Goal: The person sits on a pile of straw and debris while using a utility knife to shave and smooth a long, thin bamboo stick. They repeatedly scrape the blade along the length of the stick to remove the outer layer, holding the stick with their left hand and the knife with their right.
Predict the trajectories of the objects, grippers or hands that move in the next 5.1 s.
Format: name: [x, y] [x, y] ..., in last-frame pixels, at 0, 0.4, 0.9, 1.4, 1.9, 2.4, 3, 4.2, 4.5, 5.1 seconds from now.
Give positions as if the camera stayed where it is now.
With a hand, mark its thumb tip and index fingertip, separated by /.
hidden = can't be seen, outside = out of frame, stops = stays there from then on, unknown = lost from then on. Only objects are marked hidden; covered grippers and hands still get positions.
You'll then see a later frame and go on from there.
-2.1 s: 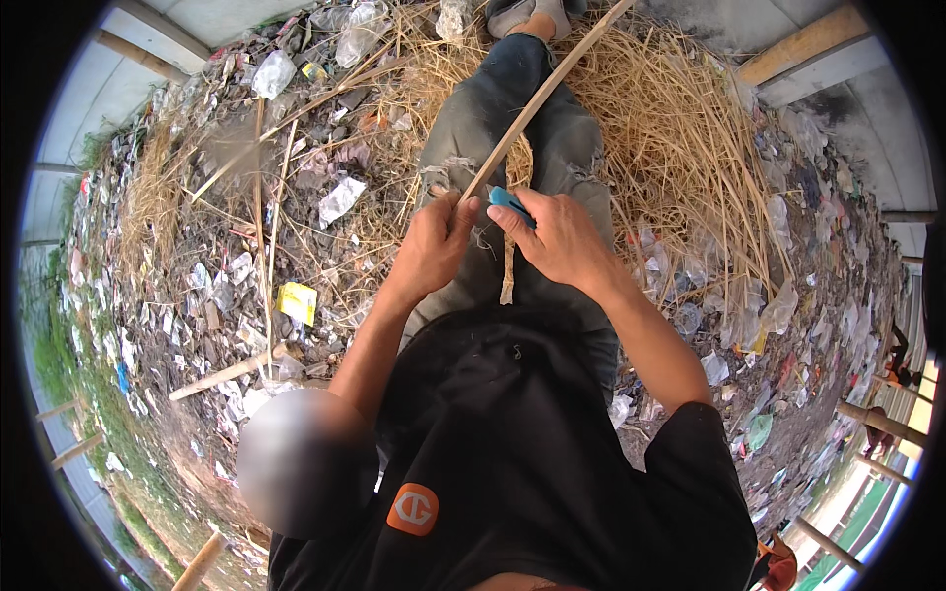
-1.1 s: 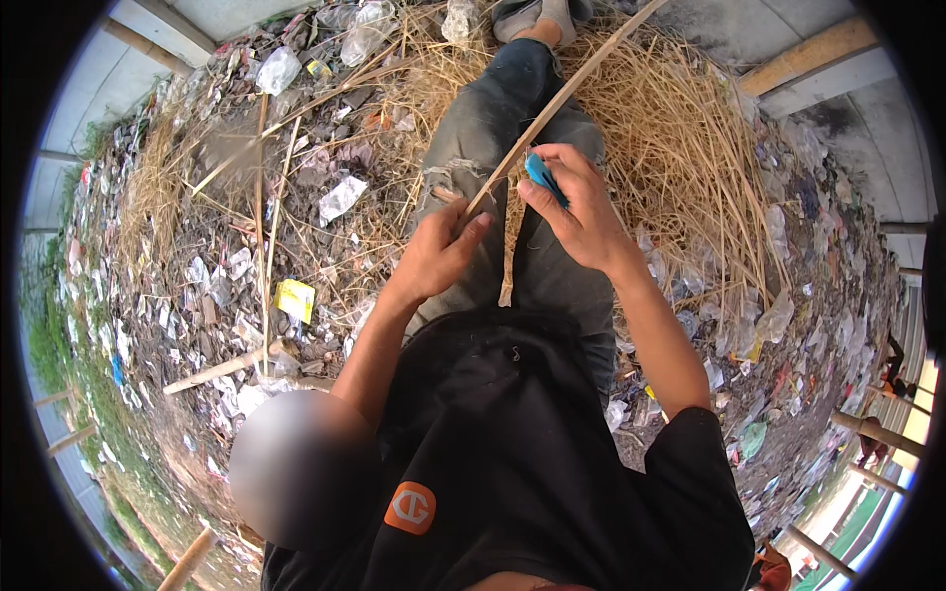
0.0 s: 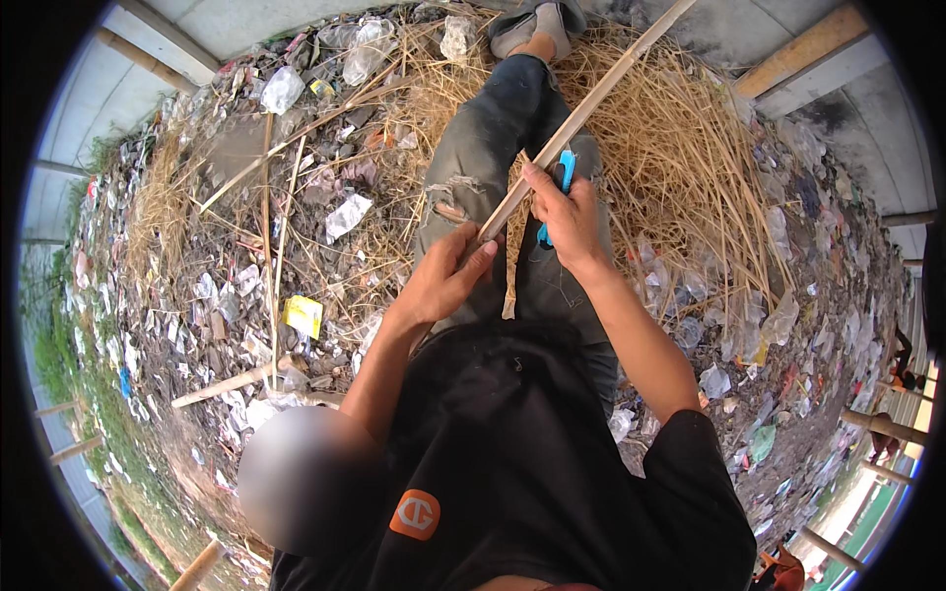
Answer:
long thin bamboo stick: [520, 192] [500, 172] [501, 181] [499, 160] [509, 191] [512, 199] [504, 210] [473, 235] [477, 261] [474, 268]
blue utility knife: [559, 192] [515, 206] [495, 239] [487, 218] [621, 87] [636, 101] [625, 124] [612, 179] [609, 181] [615, 198]
left hand: [493, 244]/[497, 248] [470, 232]/[460, 242] [467, 239]/[462, 239] [465, 229]/[454, 229] [459, 272]/[448, 276] [456, 284]/[447, 295] [447, 293]/[434, 303] [425, 304]/[413, 308] [425, 312]/[410, 315] [400, 320]/[396, 321]
right hand: [529, 168]/[536, 198] [508, 206]/[524, 222] [480, 243]/[510, 249] [473, 227]/[505, 222] [608, 80]/[631, 110] [621, 91]/[636, 119] [610, 119]/[634, 146] [589, 176]/[606, 164] [599, 183]/[599, 169] [591, 203]/[590, 206]

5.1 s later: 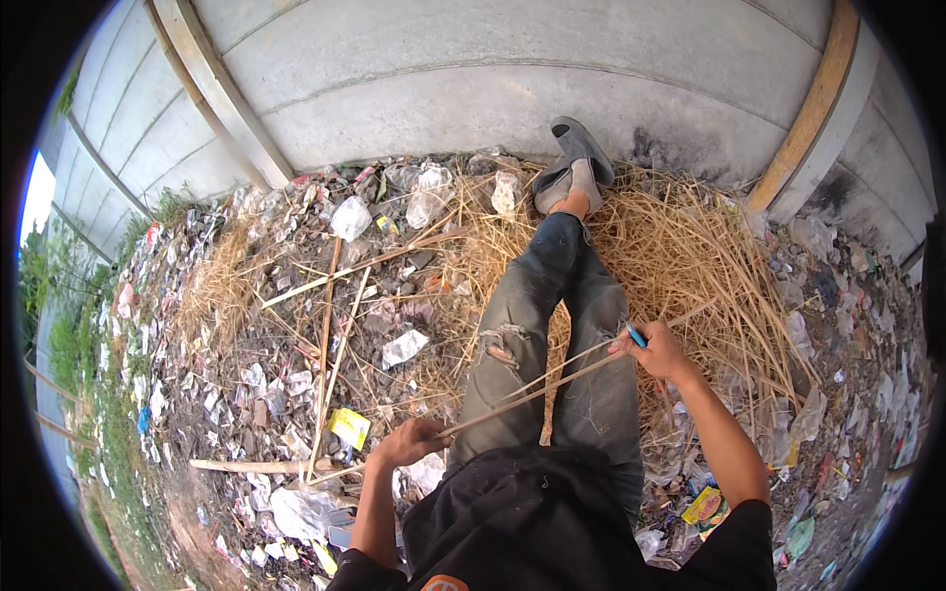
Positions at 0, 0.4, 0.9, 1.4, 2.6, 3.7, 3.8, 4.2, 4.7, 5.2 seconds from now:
long thin bamboo stick: [517, 402] [523, 383] [506, 321] [526, 327] [509, 352] [535, 363] [533, 355] [509, 353] [489, 344] [510, 333]
blue utility knife: [639, 338] [694, 301] [630, 313] [524, 363] [693, 254] [615, 264] [617, 257] [595, 268] [642, 248] [575, 263]
left hand: [448, 442]/[443, 443] [454, 439]/[449, 442] [478, 391]/[477, 407] [499, 370]/[493, 370] [467, 424]/[467, 423] [492, 433]/[487, 442] [486, 424]/[480, 435] [459, 423]/[448, 430] [455, 417]/[455, 435] [477, 396]/[474, 411]
right hand: [618, 345]/[618, 348] [699, 271]/[682, 275] [629, 302]/[624, 323] [512, 370]/[538, 367] [687, 251]/[690, 282] [604, 263]/[620, 278] [604, 254]/[620, 275] [583, 268]/[602, 282] [626, 246]/[635, 267] [542, 268]/[566, 281]

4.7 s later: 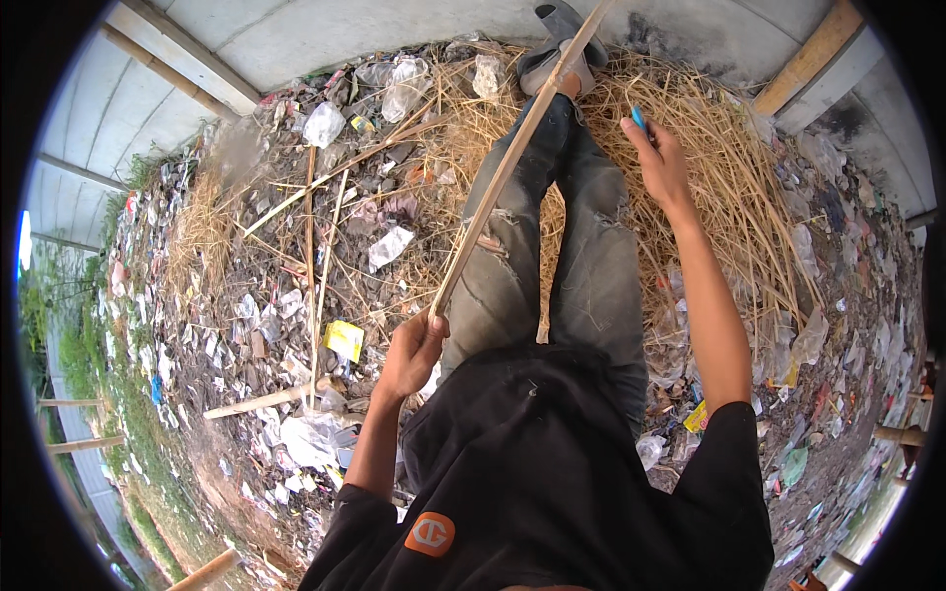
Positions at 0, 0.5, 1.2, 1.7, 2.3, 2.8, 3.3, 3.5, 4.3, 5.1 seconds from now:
long thin bamboo stick: [473, 232] [494, 218] [486, 264] [490, 261] [489, 261] [486, 264] [479, 247] [468, 258] [419, 243] [385, 243]
blue utility knife: [641, 126] [565, 136] [575, 229] [670, 258] [683, 273] [646, 241] [541, 289] [523, 303] [499, 295] [512, 268]
left hand: [442, 317]/[445, 337] [463, 292]/[462, 309] [426, 342]/[426, 358] [426, 339]/[426, 353] [427, 336]/[424, 353] [430, 334]/[427, 351] [498, 296]/[473, 298] [498, 295]/[474, 287] [456, 281]/[430, 279] [426, 287]/[401, 274]
right hand: [624, 122]/[634, 146] [525, 142]/[556, 158] [561, 223]/[567, 236] [641, 244]/[667, 263] [669, 274]/[671, 272] [647, 256]/[649, 237] [545, 302]/[545, 273] [528, 317]/[528, 290] [510, 308]/[504, 284] [522, 282]/[518, 256]

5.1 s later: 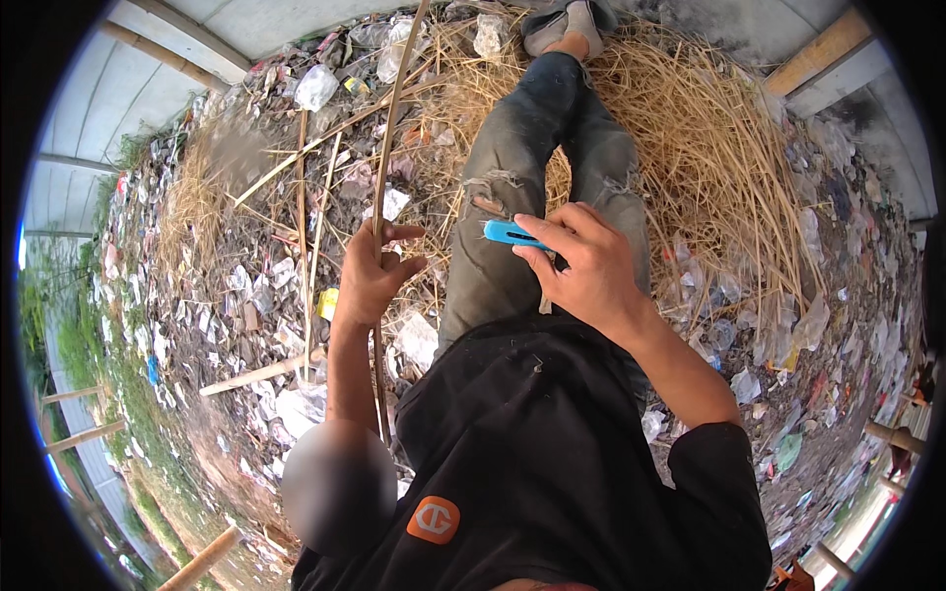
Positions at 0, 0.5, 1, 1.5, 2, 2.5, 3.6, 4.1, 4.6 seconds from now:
long thin bamboo stick: [378, 207] [412, 211] [414, 209] [418, 212] [420, 217] [419, 218] [409, 216] [392, 222] [396, 219]
blue utility knife: [517, 235] [491, 255] [492, 254] [493, 261] [494, 241] [493, 251] [488, 263] [492, 265] [494, 267]
left hand: [423, 254]/[396, 240] [459, 243]/[431, 232] [456, 251]/[432, 231] [456, 255]/[432, 237] [452, 260]/[433, 244] [460, 256]/[434, 237] [433, 246]/[414, 233] [438, 251]/[408, 241] [444, 262]/[412, 247]
right hand: [528, 251]/[525, 222] [507, 268]/[498, 241] [508, 268]/[499, 241] [508, 275]/[498, 249] [509, 258]/[504, 230] [505, 265]/[501, 237] [494, 272]/[493, 245] [501, 277]/[496, 249] [502, 282]/[493, 252]

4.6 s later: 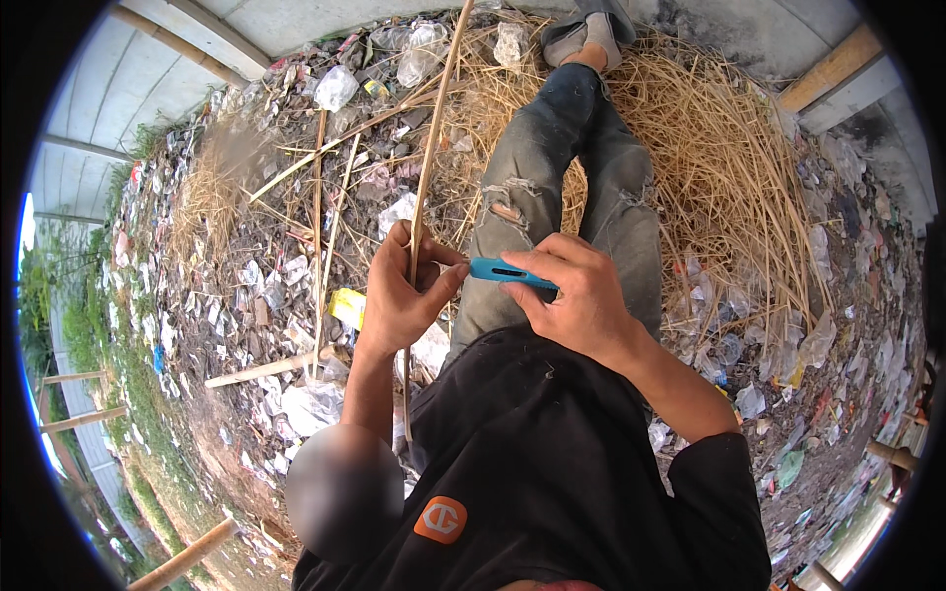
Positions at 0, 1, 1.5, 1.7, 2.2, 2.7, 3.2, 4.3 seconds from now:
long thin bamboo stick: [417, 222] [422, 220] [424, 220] [425, 221] [424, 217] [419, 217] [485, 222] [522, 239]
blue utility knife: [511, 273] [508, 270] [521, 267] [520, 269] [518, 273] [513, 256] [531, 250] [557, 187]
left hand: [462, 266]/[431, 250] [452, 254]/[429, 243] [467, 264]/[438, 246] [466, 262]/[437, 247] [454, 256]/[435, 243] [446, 239]/[433, 246] [479, 254]/[472, 278] [514, 286]/[503, 296]
right hand: [519, 288]/[512, 258] [511, 283]/[508, 255] [515, 279]/[518, 249] [514, 280]/[519, 251] [510, 278]/[514, 268] [526, 262]/[523, 281] [522, 252]/[549, 261] [573, 213]/[577, 211]

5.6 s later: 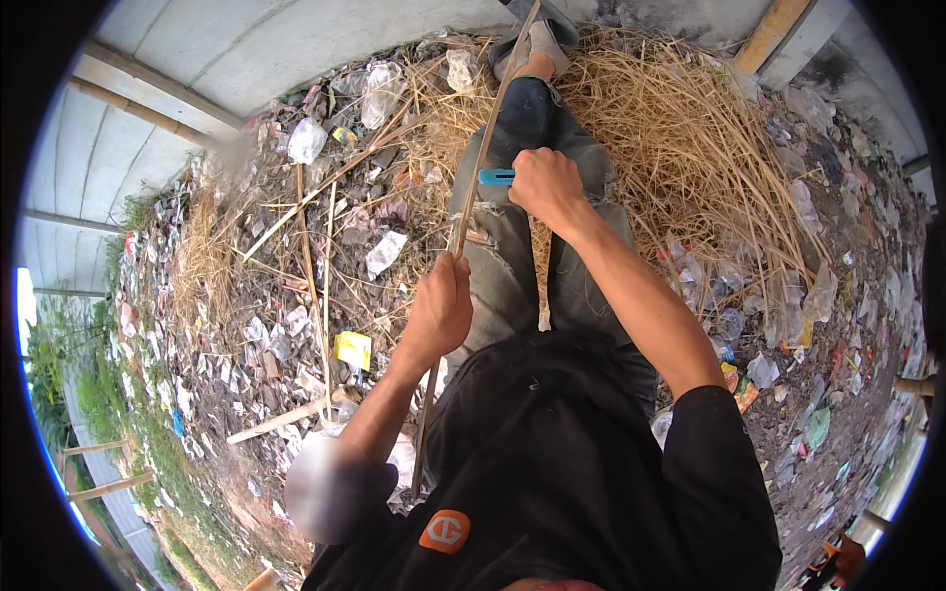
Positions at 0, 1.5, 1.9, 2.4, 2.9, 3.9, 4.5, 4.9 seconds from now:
long thin bamboo stick: [463, 229] [514, 245] [516, 252] [494, 242] [505, 255] [491, 208] [462, 211] [493, 254]
blue utility knife: [501, 177] [581, 139] [610, 126] [606, 137] [626, 123] [506, 224] [477, 224] [623, 113]
left hand: [468, 270]/[459, 277] [491, 319]/[482, 321] [493, 320]/[484, 320] [467, 314]/[465, 328] [465, 323]/[459, 332] [486, 242]/[476, 252] [458, 244]/[444, 253] [469, 313]/[455, 314]
right hand: [528, 178]/[535, 176] [599, 156]/[602, 158] [619, 140]/[624, 141] [593, 144]/[604, 140] [601, 119]/[603, 117] [526, 243]/[530, 237] [502, 222]/[506, 222] [633, 137]/[636, 139]

